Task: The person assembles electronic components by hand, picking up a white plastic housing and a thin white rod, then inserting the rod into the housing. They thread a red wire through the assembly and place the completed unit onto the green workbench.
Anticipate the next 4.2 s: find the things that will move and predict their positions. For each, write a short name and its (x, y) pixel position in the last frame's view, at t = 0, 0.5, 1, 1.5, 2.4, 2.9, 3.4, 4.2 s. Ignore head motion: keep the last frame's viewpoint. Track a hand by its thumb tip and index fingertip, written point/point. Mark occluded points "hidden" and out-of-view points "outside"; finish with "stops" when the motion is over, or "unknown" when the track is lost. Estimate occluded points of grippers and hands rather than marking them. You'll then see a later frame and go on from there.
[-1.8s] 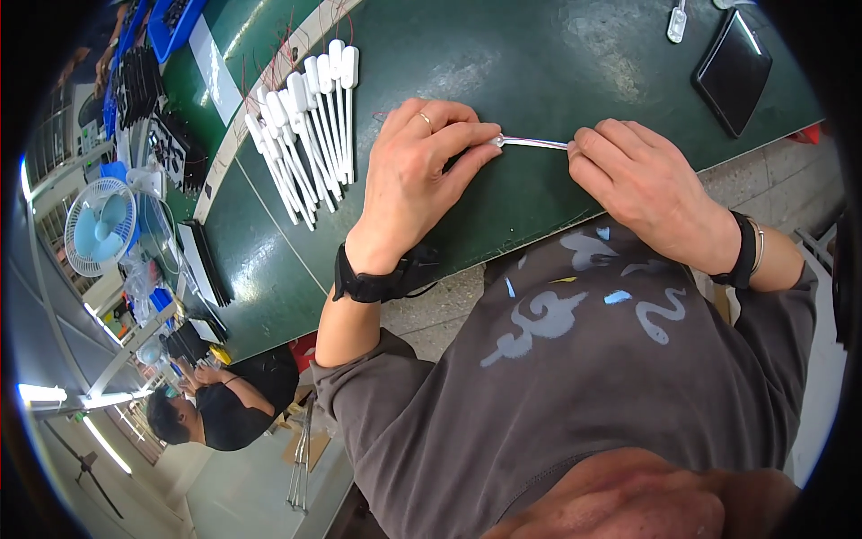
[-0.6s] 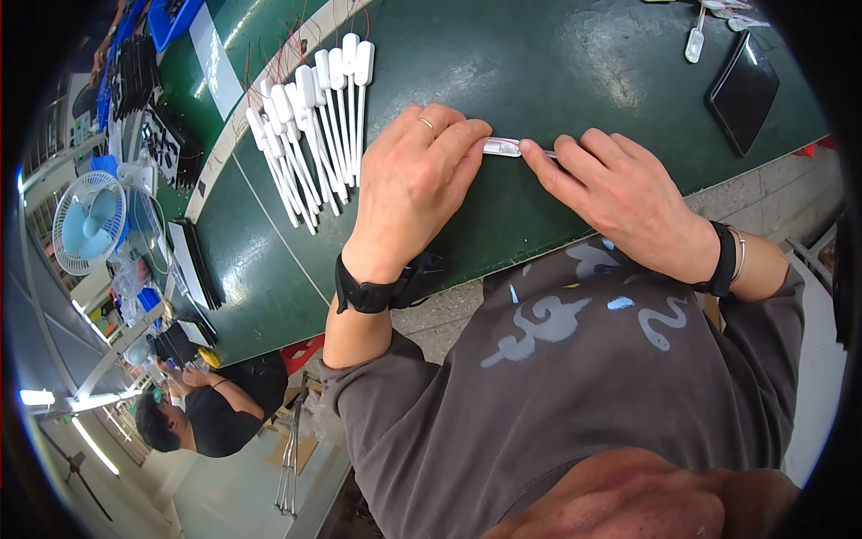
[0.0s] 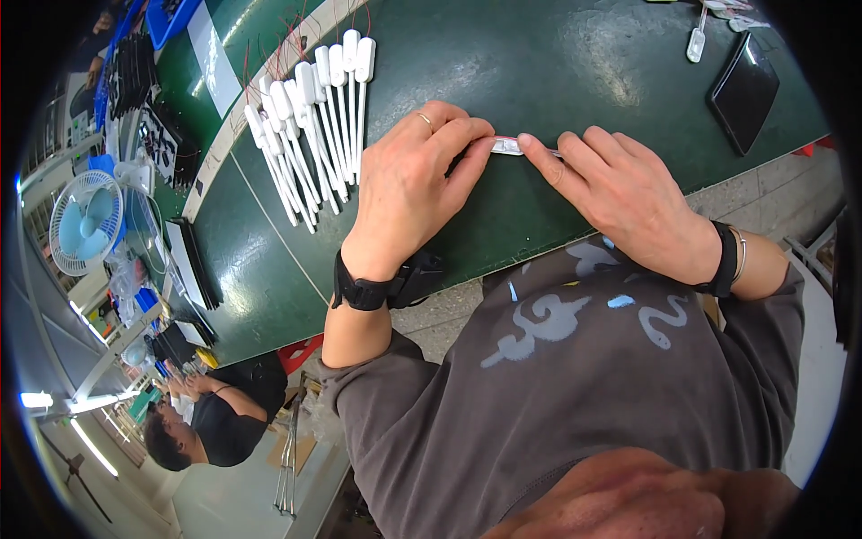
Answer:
white long-stemmed housing half with red wires: (515, 147) (517, 144) (533, 103) (500, 69) (509, 96) (508, 103) (513, 110) (506, 96)
left hand: (483, 148)/(484, 134) (490, 155)/(493, 132) (495, 119)/(503, 87) (465, 91)/(469, 61) (475, 96)/(478, 87) (478, 112)/(480, 96) (481, 122)/(490, 106) (481, 111)/(476, 98)
right hand: (587, 182)/(528, 136) (580, 168)/(534, 136) (557, 103)/(536, 94) unknown

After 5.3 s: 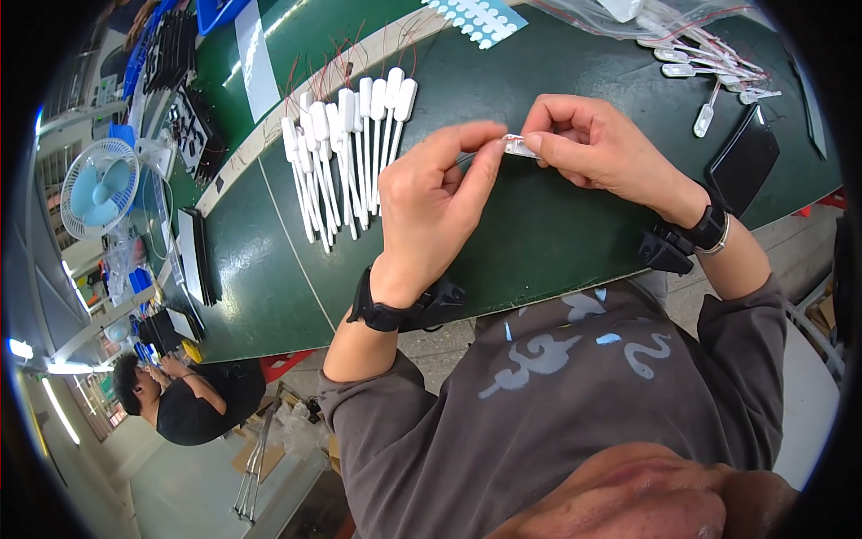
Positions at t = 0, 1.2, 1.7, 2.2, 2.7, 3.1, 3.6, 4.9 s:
left hand: (496, 152)/(494, 132) (496, 152)/(495, 142) (511, 144)/(517, 132) (508, 141)/(516, 132) (514, 141)/(515, 134) (513, 146)/(511, 137) (505, 150)/(501, 138) (483, 164)/(507, 140)
right hand: (526, 143)/(536, 153) (531, 145)/(549, 152) (537, 147)/(550, 147) (535, 145)/(546, 143) (538, 142)/(545, 139) (537, 146)/(537, 146) (539, 144)/(552, 145) (540, 148)/(560, 158)

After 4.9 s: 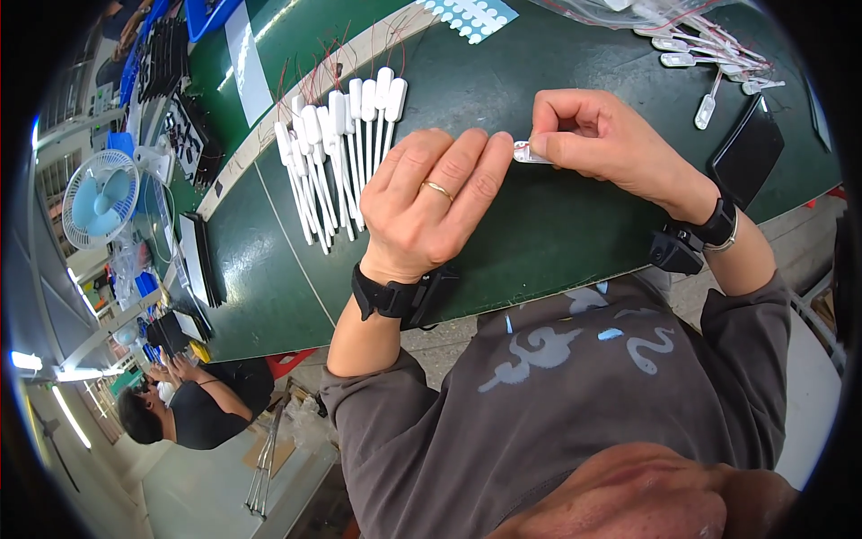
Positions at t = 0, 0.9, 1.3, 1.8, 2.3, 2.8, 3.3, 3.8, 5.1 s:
white long-stemmed housing half with red wires: (531, 152) (526, 133) (525, 138) (516, 159) (538, 208) (680, 38) (709, 16) (669, 13) (584, 79)
white long-stemmed housing cover: hidden hidden hidden hidden hidden hidden hidden outside (506, 99)
left hand: (476, 163)/(498, 139) (505, 147)/(505, 119) (510, 151)/(511, 132) (502, 164)/(502, 150) (516, 215)/(517, 194) (495, 51)/(500, 39) outside (556, 2)/outside (510, 123)/(528, 122)
right hand: (533, 146)/(554, 155) (536, 138)/(555, 140) (536, 143)/(553, 143) (530, 162)/(546, 165) (543, 206)/(562, 208) outside/(655, 3) unknown

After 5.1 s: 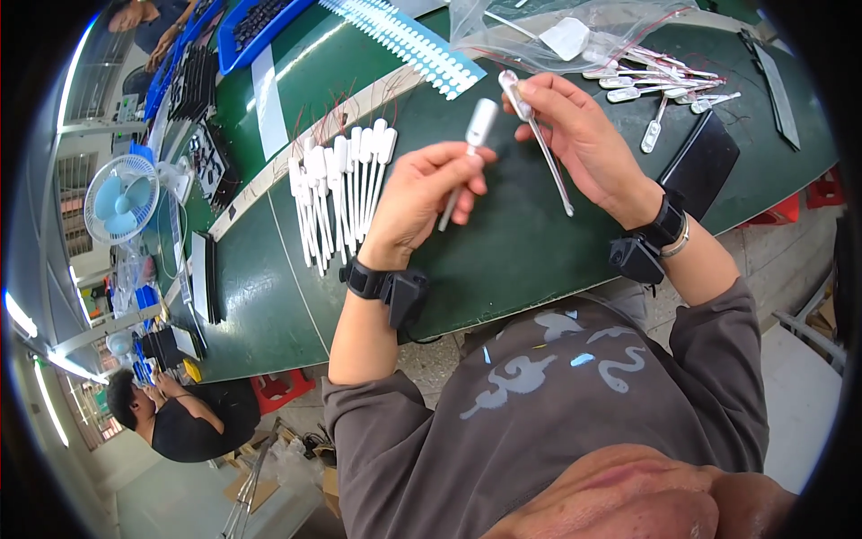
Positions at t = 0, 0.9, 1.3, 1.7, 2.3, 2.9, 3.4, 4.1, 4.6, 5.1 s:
white long-stemmed housing half with red wires: (531, 121) (512, 122) (503, 119) (502, 118) (500, 133) (496, 136) (490, 157) (494, 179) (496, 177) (493, 168)
white long-stemmed housing cover: (473, 144) (495, 133) (479, 128) (482, 132) (479, 135) (480, 140) (498, 162) (491, 169) (491, 166) (500, 174)
left hand: (474, 163)/(493, 163) (527, 143)/(509, 127) (504, 142)/(489, 124) (493, 140)/(497, 137) (499, 146)/(498, 148) (489, 149)/(503, 157) (483, 176)/(485, 185) (489, 186)/(497, 196) (490, 182)/(497, 196) (486, 186)/(488, 194)
right hand: (528, 94)/(513, 98) (526, 92)/(512, 100) (518, 99)/(506, 105) (513, 97)/(499, 105) (510, 104)/(501, 117) (508, 115)/(494, 121) (497, 130)/(499, 142) (493, 140)/(501, 154) stops

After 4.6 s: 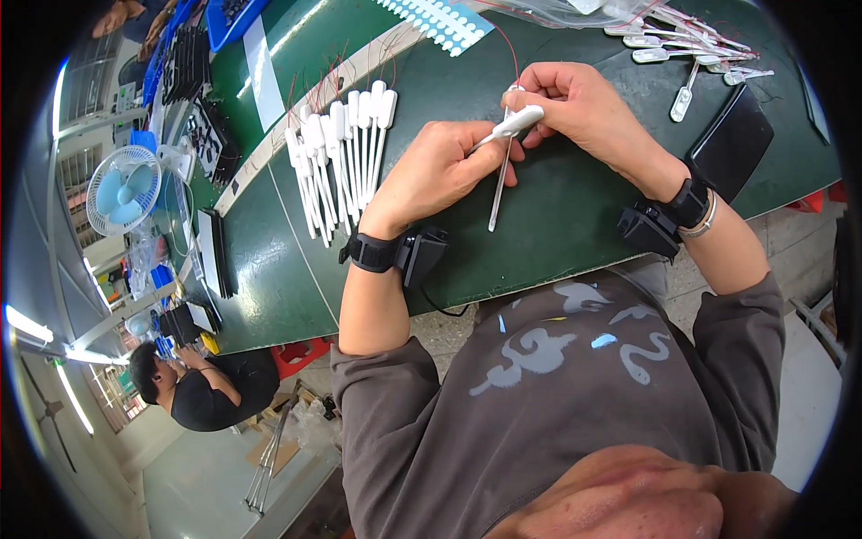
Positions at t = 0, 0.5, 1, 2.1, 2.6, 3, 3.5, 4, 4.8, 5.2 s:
white long-stemmed housing half with red wires: (509, 140) (506, 130) (509, 138) (504, 138) (506, 128) (509, 137) (500, 126) (496, 113) (486, 109) (484, 111)
white long-stemmed housing cover: (504, 128) (514, 136) (498, 125) (503, 127) (510, 131) (509, 129) (502, 121) (484, 124) (449, 101) (443, 97)
left hand: (503, 146)/(512, 160) (498, 150)/(501, 157) (503, 142)/(515, 159) (504, 144)/(511, 151) (495, 148)/(502, 151) (501, 146)/(508, 152) (500, 140)/(502, 145) (484, 141)/(488, 149) (446, 123)/(442, 102) (437, 113)/(430, 87)
right hand: (507, 97)/(513, 113) (505, 100)/(512, 115) (509, 97)/(515, 112) (506, 95)/(512, 111) (505, 97)/(513, 111) (506, 93)/(513, 112) (506, 90)/(508, 105) (512, 85)/(505, 107) (514, 70)/(506, 93) (513, 73)/(502, 95)

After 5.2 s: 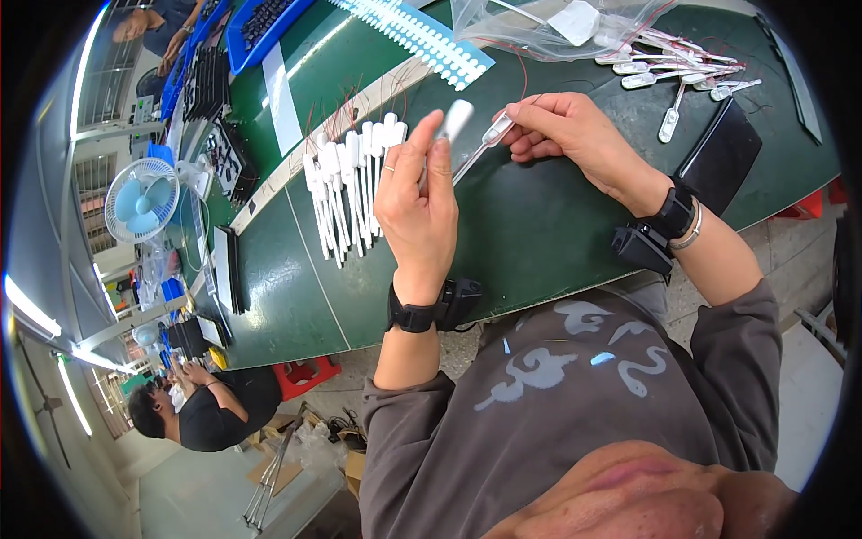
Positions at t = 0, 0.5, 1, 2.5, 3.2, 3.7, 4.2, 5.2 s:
white long-stemmed housing half with red wires: (486, 143) (492, 144) (492, 151) (493, 152) (493, 154) (497, 157) (498, 160) (502, 163)
white long-stemmed housing cover: (448, 131) (472, 148) (473, 147) (480, 148) (485, 151) (488, 152) (490, 155) (492, 158)
left hand: (444, 145)/(437, 122) (481, 155)/(473, 141) (489, 158)/(492, 162) (491, 162)/(496, 169) (495, 163)/(505, 181) (498, 170)/(506, 186) (499, 174)/(505, 188) (503, 173)/(513, 185)
right hand: (512, 106)/(503, 128) (508, 111)/(502, 135) (506, 117)/(499, 138) (510, 125)/(506, 130) (516, 142)/(514, 147) (512, 137)/(509, 140) (510, 140)/(509, 148) (508, 146)/(509, 160)

